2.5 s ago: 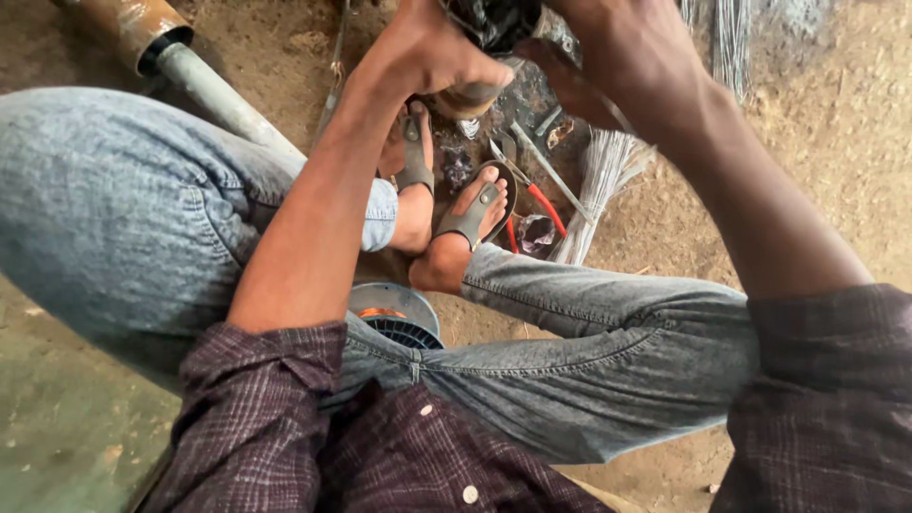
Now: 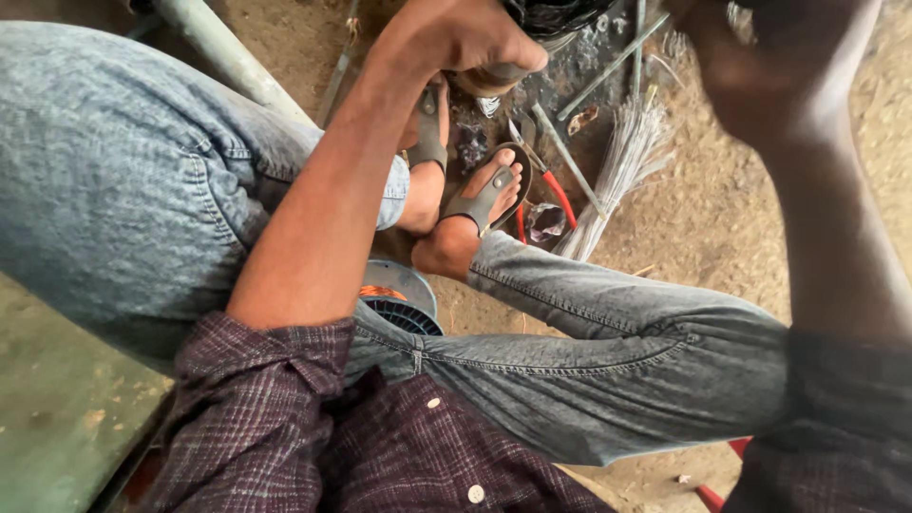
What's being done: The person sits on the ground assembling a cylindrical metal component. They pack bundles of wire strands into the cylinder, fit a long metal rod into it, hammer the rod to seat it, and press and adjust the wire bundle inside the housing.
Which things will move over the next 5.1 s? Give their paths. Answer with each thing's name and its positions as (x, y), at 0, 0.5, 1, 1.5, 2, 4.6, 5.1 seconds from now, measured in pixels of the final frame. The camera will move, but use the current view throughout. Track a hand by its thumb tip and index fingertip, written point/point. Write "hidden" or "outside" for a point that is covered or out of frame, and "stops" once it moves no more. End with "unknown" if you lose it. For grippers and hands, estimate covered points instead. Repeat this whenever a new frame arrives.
rusty metal cylinder housing: (492, 68) (506, 66) (516, 59) (550, 22) (557, 44) (522, 50) (520, 55)
dark coiled wire bundle: (556, 14) outside outside outside outside (565, 46) (570, 39)
left hand: (532, 63)/(501, 71) (553, 55)/(542, 2) (567, 61)/outside (576, 63)/outside (585, 79)/outside (547, 91)/(536, 50) (550, 82)/(539, 20)

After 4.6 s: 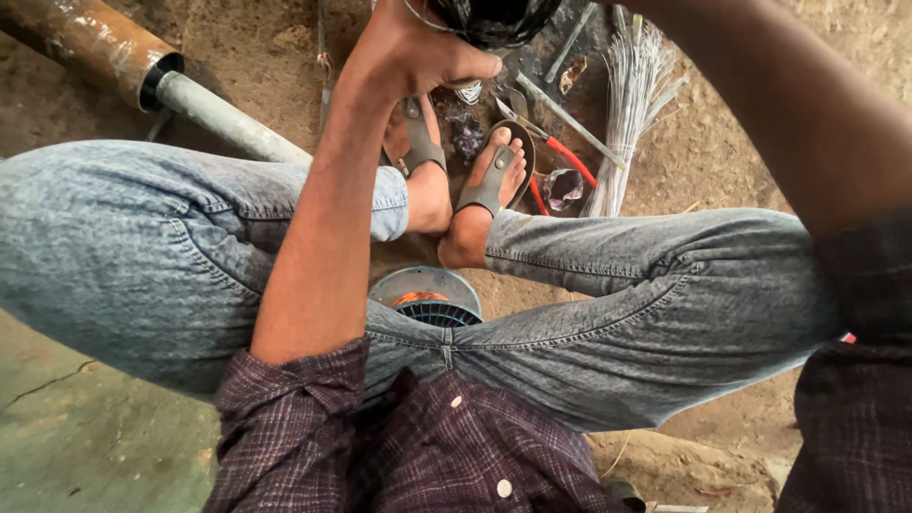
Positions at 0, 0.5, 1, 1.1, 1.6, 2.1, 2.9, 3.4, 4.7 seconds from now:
rusty metal cylinder housing: (453, 36) (452, 41) (452, 44) (453, 44) (460, 46) (466, 46) (440, 25) (444, 36) (476, 54)
dark coiled wire bundle: (492, 17) (494, 9) outside outside outside outside outside outside outside
left hand: (487, 65)/(468, 30) (486, 56)/(461, 1) (476, 53)/outside (476, 54)/outside (483, 53)/outside (513, 49)/outside outside (481, 5)/outside (512, 56)/outside

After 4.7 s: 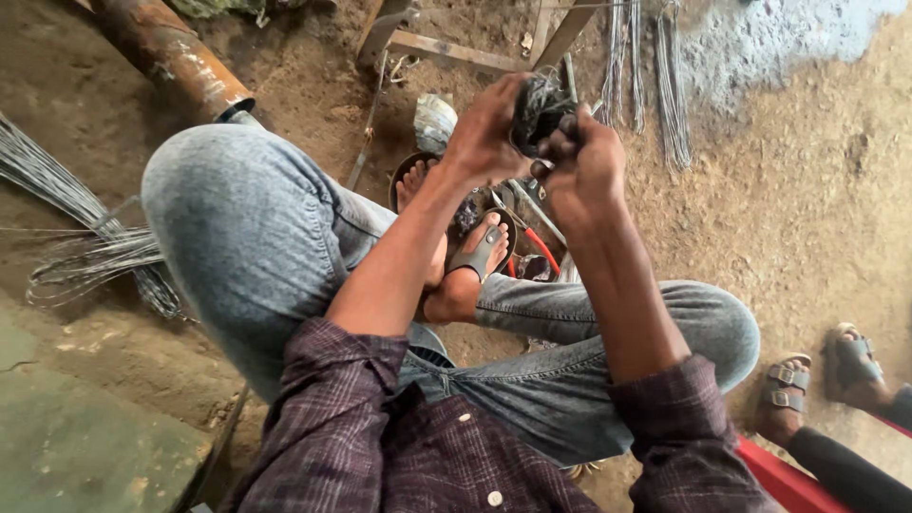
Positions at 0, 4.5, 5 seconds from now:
dark coiled wire bundle: (543, 117) (581, 200) (551, 215)
right hand: (586, 111)/(573, 129) (653, 181)/(624, 181) (565, 168)/(564, 179)

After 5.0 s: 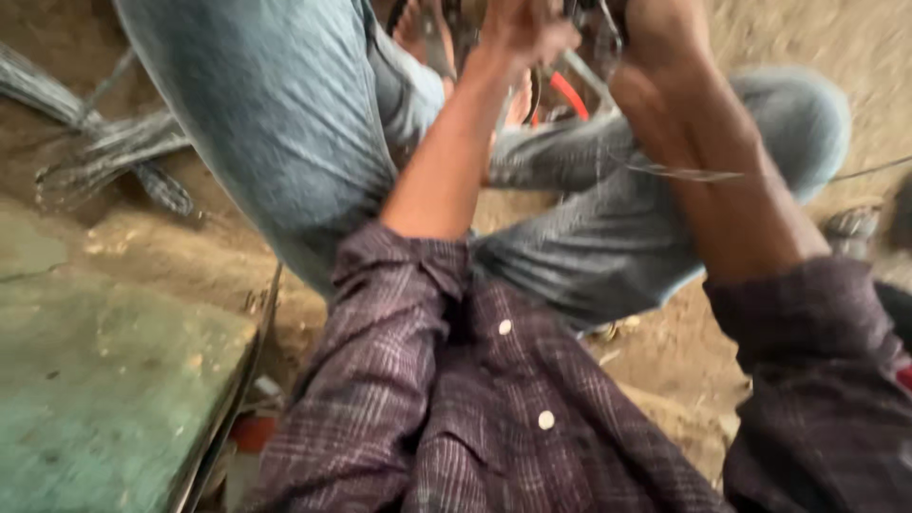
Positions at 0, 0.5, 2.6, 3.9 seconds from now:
dark coiled wire bundle: (598, 29) outside hidden hidden

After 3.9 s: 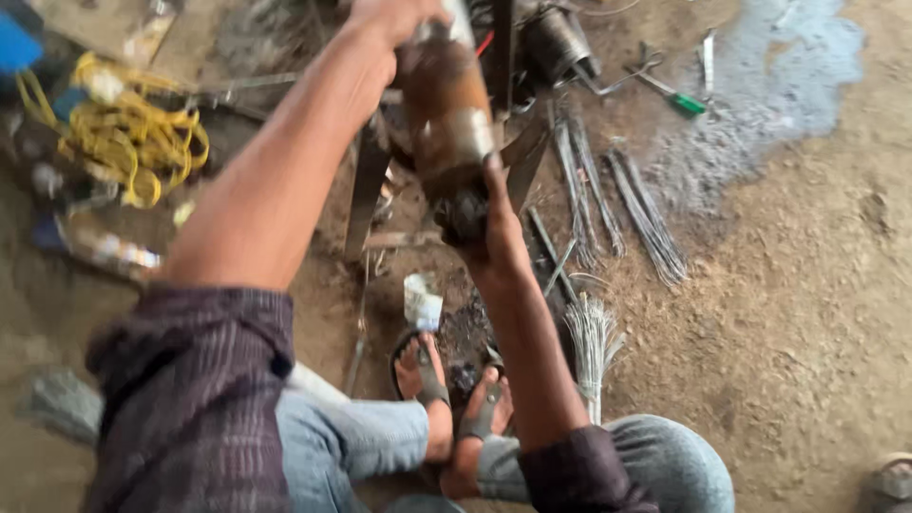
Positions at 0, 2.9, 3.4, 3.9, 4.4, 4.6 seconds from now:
rusty metal cylinder housing: (446, 107) hidden hidden hidden (461, 90) (442, 78)
small dark metal ring: hidden hidden (276, 455) (300, 473) (189, 174) (354, 41)
left hand: (458, 16)/(446, 16) (143, 324)/(107, 333) (289, 444)/(278, 446) (310, 461)/(302, 461) (229, 171)/(210, 162) (394, 61)/(352, 30)
right hand: (494, 171)/(463, 173) (527, 160)/(504, 147) (535, 198)/(515, 193) (569, 216)/(570, 201) (520, 212)/(510, 194) (489, 194)/(488, 208)

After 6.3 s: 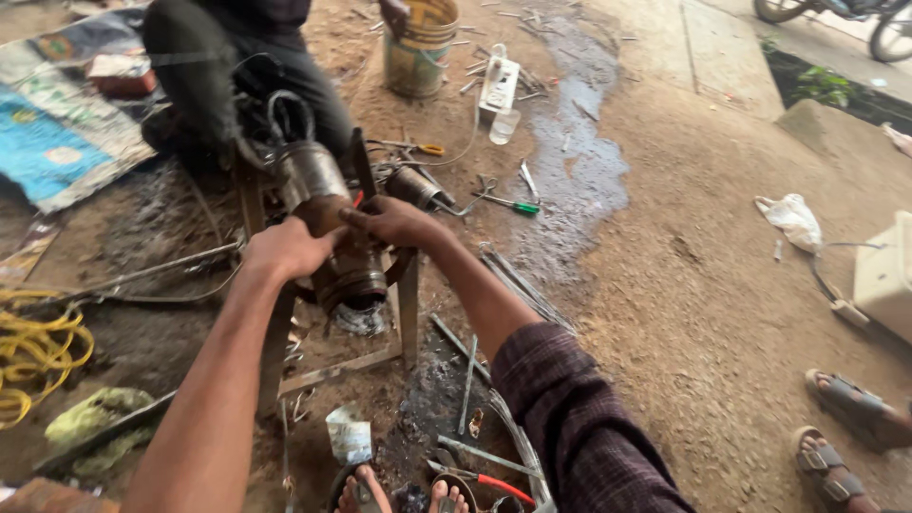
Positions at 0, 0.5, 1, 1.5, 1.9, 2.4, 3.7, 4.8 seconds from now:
rusty metal cylinder housing: (329, 225) (327, 226) (327, 226) (333, 227) (335, 216) (376, 266) (328, 250) (342, 274)
dark coiled wire bundle: (289, 120) (288, 120) (286, 119) hidden hidden hidden (304, 210) (315, 221)
left hand: (347, 233)/(297, 238) (342, 236)/(298, 246) (343, 234)/(296, 241) (351, 226)/(316, 223) (355, 215)/(314, 223) (355, 235)/(334, 252) (330, 262)/(287, 261) outside
right hand: (342, 215)/(364, 229) (339, 216)/(366, 225) (340, 216)/(364, 223) (348, 210)/(365, 228) (360, 201)/(369, 225) (373, 237)/(372, 232) (359, 251)/(376, 253) (397, 265)/(414, 268)

